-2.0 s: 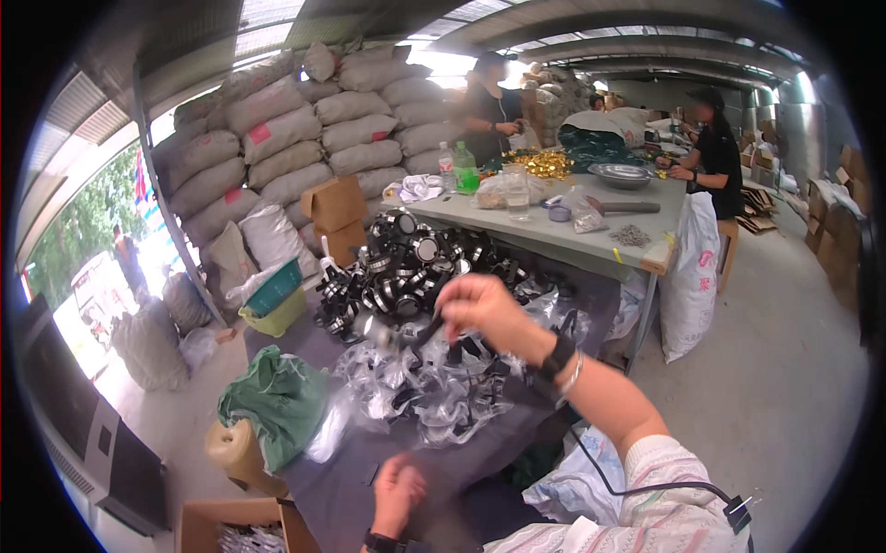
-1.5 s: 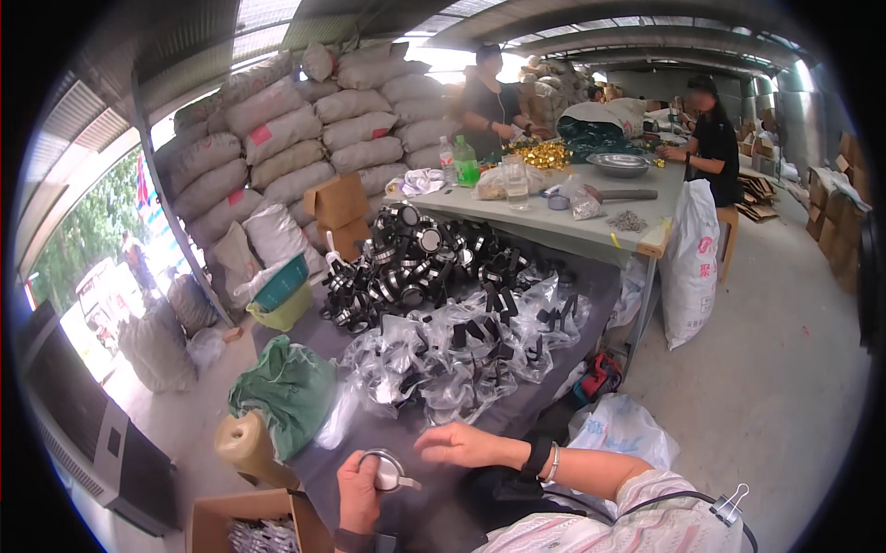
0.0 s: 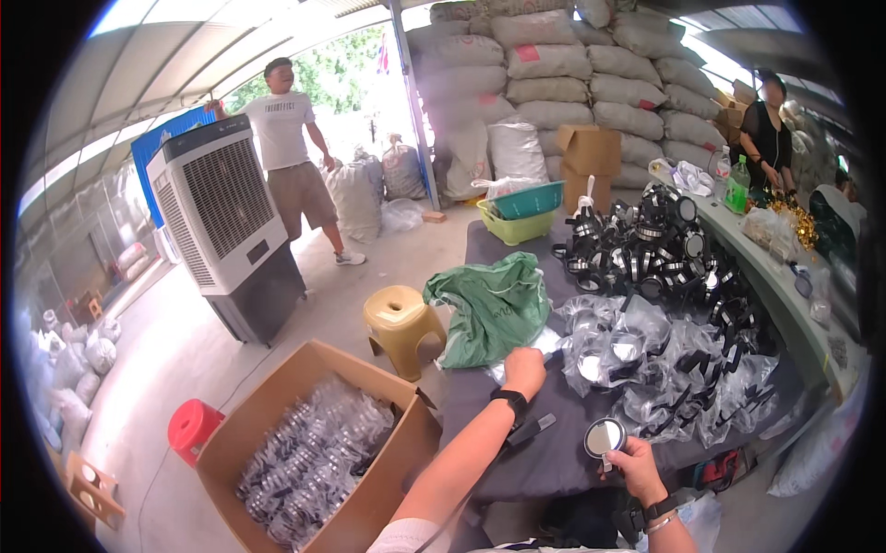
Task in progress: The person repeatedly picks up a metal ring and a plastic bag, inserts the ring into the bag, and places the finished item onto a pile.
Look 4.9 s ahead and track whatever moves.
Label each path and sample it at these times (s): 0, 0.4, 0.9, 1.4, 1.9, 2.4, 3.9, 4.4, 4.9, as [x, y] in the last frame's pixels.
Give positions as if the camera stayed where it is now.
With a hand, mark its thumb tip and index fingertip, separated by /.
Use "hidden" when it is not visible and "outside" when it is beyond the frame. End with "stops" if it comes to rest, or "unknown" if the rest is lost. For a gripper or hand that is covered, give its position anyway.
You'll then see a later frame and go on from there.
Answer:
small clear plastic bag: hidden hidden [537, 349] [532, 348] [548, 402] [564, 465] hidden hidden hidden
left hand: [535, 362]/[534, 363] [533, 354]/[527, 356] [522, 350]/[513, 351] [516, 345]/[510, 346] [545, 379]/[546, 377] [579, 417]/[580, 420] [512, 382]/[510, 370] stops
right hand: [610, 453]/[605, 448] [607, 450]/[602, 447] [605, 449]/[602, 448] [604, 449]/[601, 448] [603, 456]/[596, 438] [598, 463]/[595, 452] [758, 302]/[755, 297] [741, 345]/[739, 340] [747, 316]/[748, 309]

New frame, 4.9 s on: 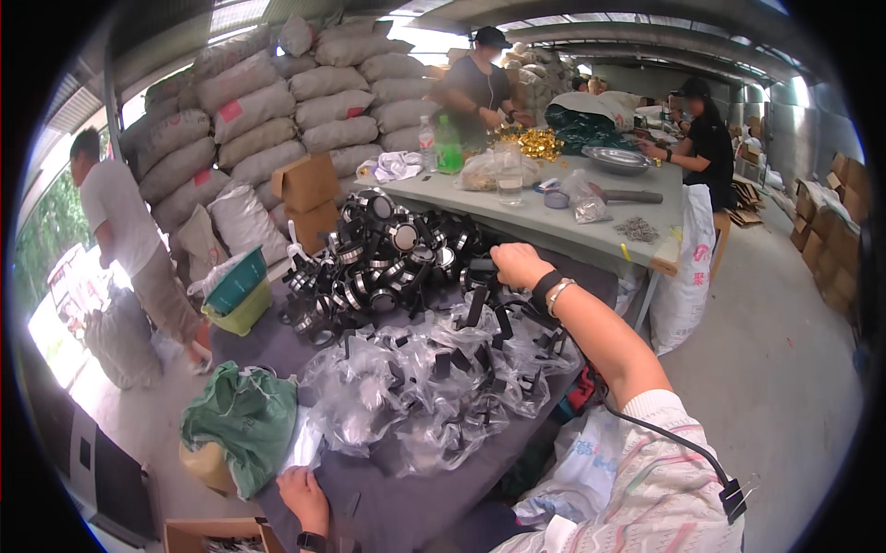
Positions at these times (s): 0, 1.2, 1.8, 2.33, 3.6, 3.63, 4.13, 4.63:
black and silver metal ring lid: [479, 268] [413, 507] [400, 494] [403, 504] [395, 490] [395, 496] [399, 479] [415, 342]
small clear plastic bag: hidden hidden hidden [313, 435] [398, 528] [399, 530] [392, 493] [414, 353]
left hand: [311, 476]/[309, 473] outside [320, 453]/[311, 453] [305, 445]/[303, 449] [369, 496]/[375, 491] [366, 495]/[372, 490] [436, 534]/[442, 532] [337, 476]/[341, 474]
right hand: [504, 272]/[502, 264] [447, 489]/[434, 473] [431, 509]/[425, 493] [434, 513]/[422, 498] [415, 511]/[403, 501] [416, 514]/[405, 504] [414, 504]/[405, 477] [427, 372]/[431, 358]

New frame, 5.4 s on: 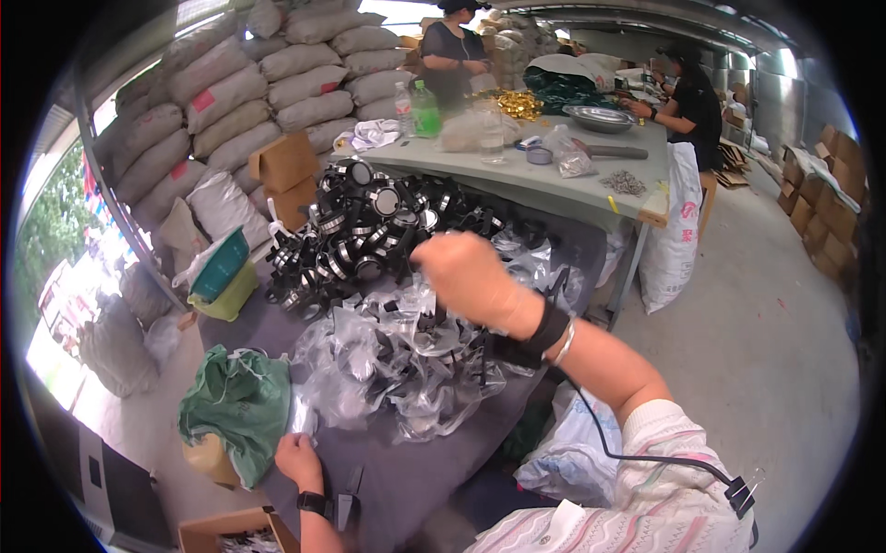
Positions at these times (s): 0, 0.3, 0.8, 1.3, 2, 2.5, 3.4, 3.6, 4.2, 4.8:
black and silver metal ring lid: hidden hidden hidden hidden [514, 214] [404, 465] [411, 486] [413, 497] [421, 477] [411, 461]
small clear plastic bag: hidden hidden hidden hidden hidden hidden [309, 409] [309, 414] [317, 460] [414, 496]
left hand: [303, 438]/[300, 440] [303, 442]/[299, 446] [302, 442]/[297, 448] [327, 404]/[323, 405] [303, 436]/[303, 439] [306, 422]/[308, 420] [305, 425]/[303, 431] [302, 428]/[300, 435] [311, 459]/[310, 461] [398, 478]/[400, 469]
right hand: [434, 271]/[427, 262] [523, 212]/[519, 211] [549, 253]/[541, 249] [600, 262]/[606, 262] [523, 238]/[514, 212] [439, 472]/[434, 471] [444, 498]/[435, 490] [444, 505]/[439, 499] [450, 476]/[442, 471] [431, 490]/[410, 470]

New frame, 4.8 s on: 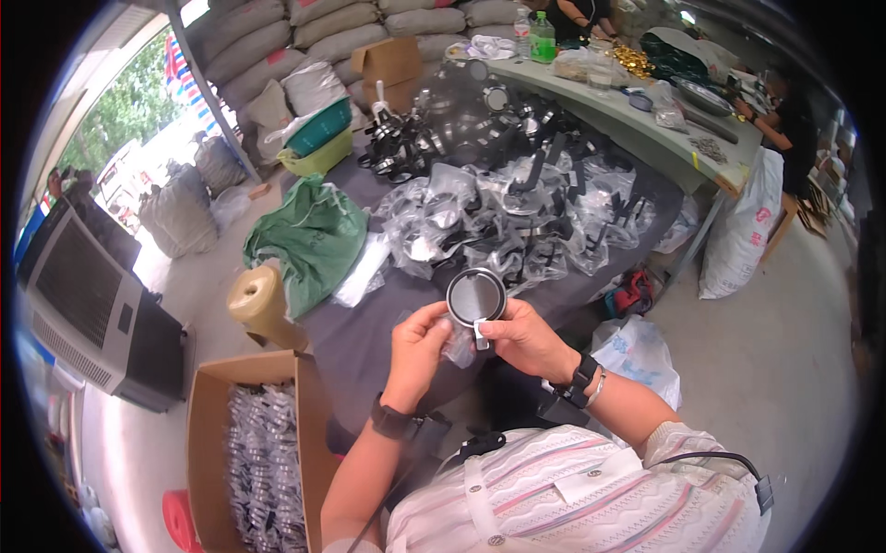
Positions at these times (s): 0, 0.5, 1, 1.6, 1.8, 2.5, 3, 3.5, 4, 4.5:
black and silver metal ring lid: [475, 297] [479, 304] [609, 173] hidden hidden hidden hidden hidden hidden hidden
black and silver metal ring lid: hidden hidden hidden hidden hidden hidden [636, 102] [501, 319] [468, 282] [460, 327]
small clear plastic bag: [460, 343] [481, 311] [601, 185] hidden hidden hidden hidden hidden hidden hidden
left hand: [452, 320]/[457, 312] [505, 356]/[505, 357] [442, 311]/[442, 316] [455, 329]/[449, 332] [443, 326]/[437, 329] [466, 321]/[460, 324] [465, 318]/[458, 315] [493, 357]/[482, 312] [405, 307]/[404, 296] [367, 274]/[365, 276]
right hand: [484, 331]/[469, 308] [483, 326]/[483, 296] [600, 191]/[604, 180] [613, 152]/[607, 146] [632, 153]/[628, 152] [645, 169]/[639, 166] [640, 131]/[637, 119] [492, 324]/[473, 306] [475, 295]/[468, 290] [468, 347]/[474, 332]

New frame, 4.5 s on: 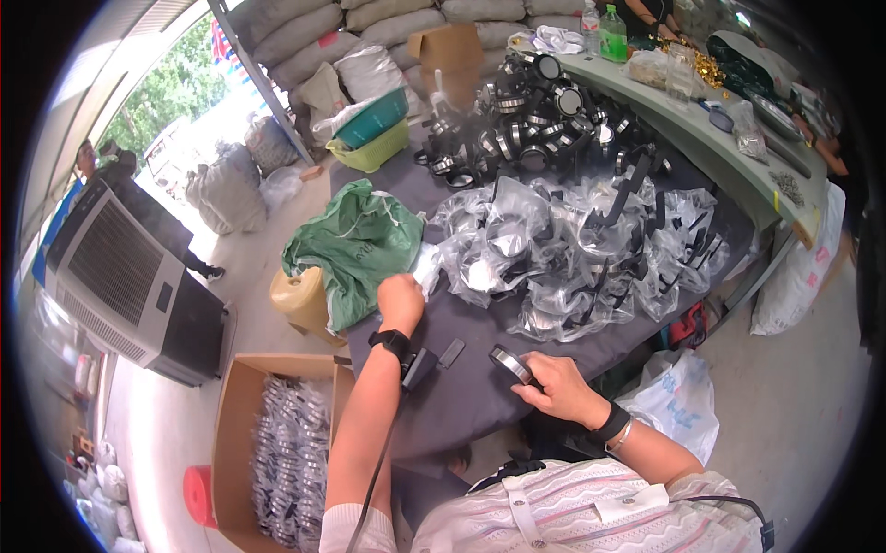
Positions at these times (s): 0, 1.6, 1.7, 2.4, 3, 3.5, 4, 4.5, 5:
black and silver metal ring lid: [511, 365] [513, 359] [513, 358] [482, 341] [510, 342] stops
black and silver metal ring lid: hidden hidden hidden hidden hidden [622, 165] [658, 93] [570, 364] [571, 350]
small clear plastic bag: [426, 271] [511, 369] [504, 367] [482, 342] [513, 342] stops
small clear plastic bag: hidden hidden hidden hidden hidden hidden hidden [424, 265] [417, 294]
left hand: [416, 287]/[413, 288] [516, 386]/[520, 386] [528, 400]/[532, 399] [417, 293]/[410, 286] [412, 299]/[405, 302] [416, 302]/[409, 305] [415, 292]/[411, 294] [420, 286]/[408, 289] [404, 319]/[393, 324]
right hand: [517, 389]/[526, 372] [519, 395]/[524, 373] [521, 389]/[526, 365] [501, 360]/[489, 337] [665, 156]/[661, 151] [636, 180]/[636, 175] [665, 114]/[657, 97] [568, 390]/[575, 373] [588, 365]/[587, 355]

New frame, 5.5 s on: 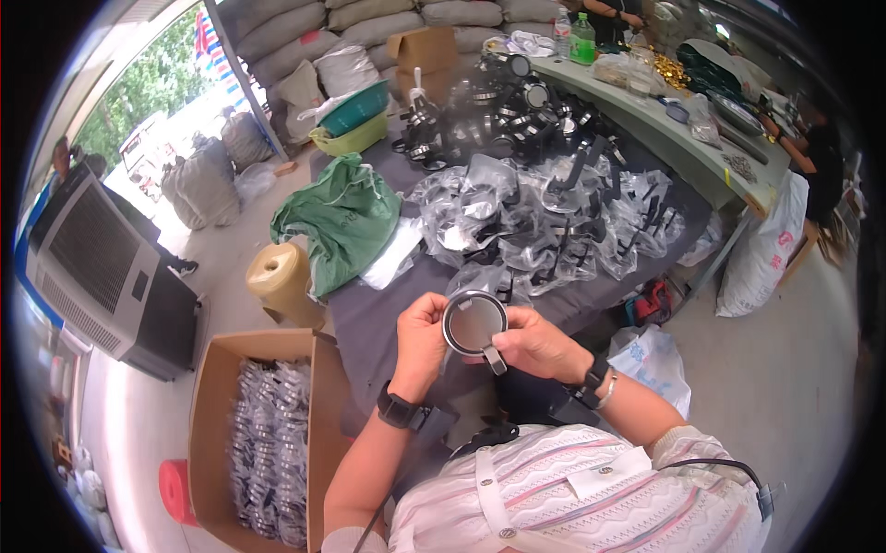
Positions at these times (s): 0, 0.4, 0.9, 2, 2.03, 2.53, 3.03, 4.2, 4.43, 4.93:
black and silver metal ring lid: [473, 322] [486, 304] [485, 292] [509, 260] stops
black and silver metal ring lid: hidden hidden hidden hidden hidden hidden hidden [568, 292] [553, 310] [563, 310]
small clear plastic bag: [450, 346] [465, 319] [478, 309] [511, 259] stops
left hand: [461, 309]/[457, 308] [455, 307]/[460, 310] [515, 369]/[514, 376] [393, 270]/[391, 274] [393, 270]/[391, 275] [394, 274]/[389, 279] [397, 275]/[391, 281] [387, 259]/[385, 260] [385, 259]/[383, 260] [377, 267]/[370, 272]
right hand: [495, 338]/[476, 326] [503, 320]/[494, 312] [502, 309]/[497, 294] [559, 130]/[556, 125] [561, 120]/[557, 116] [569, 158]/[562, 161] [560, 183]/[556, 184] [575, 278]/[567, 245] [550, 300]/[559, 274] [555, 309]/[558, 247]

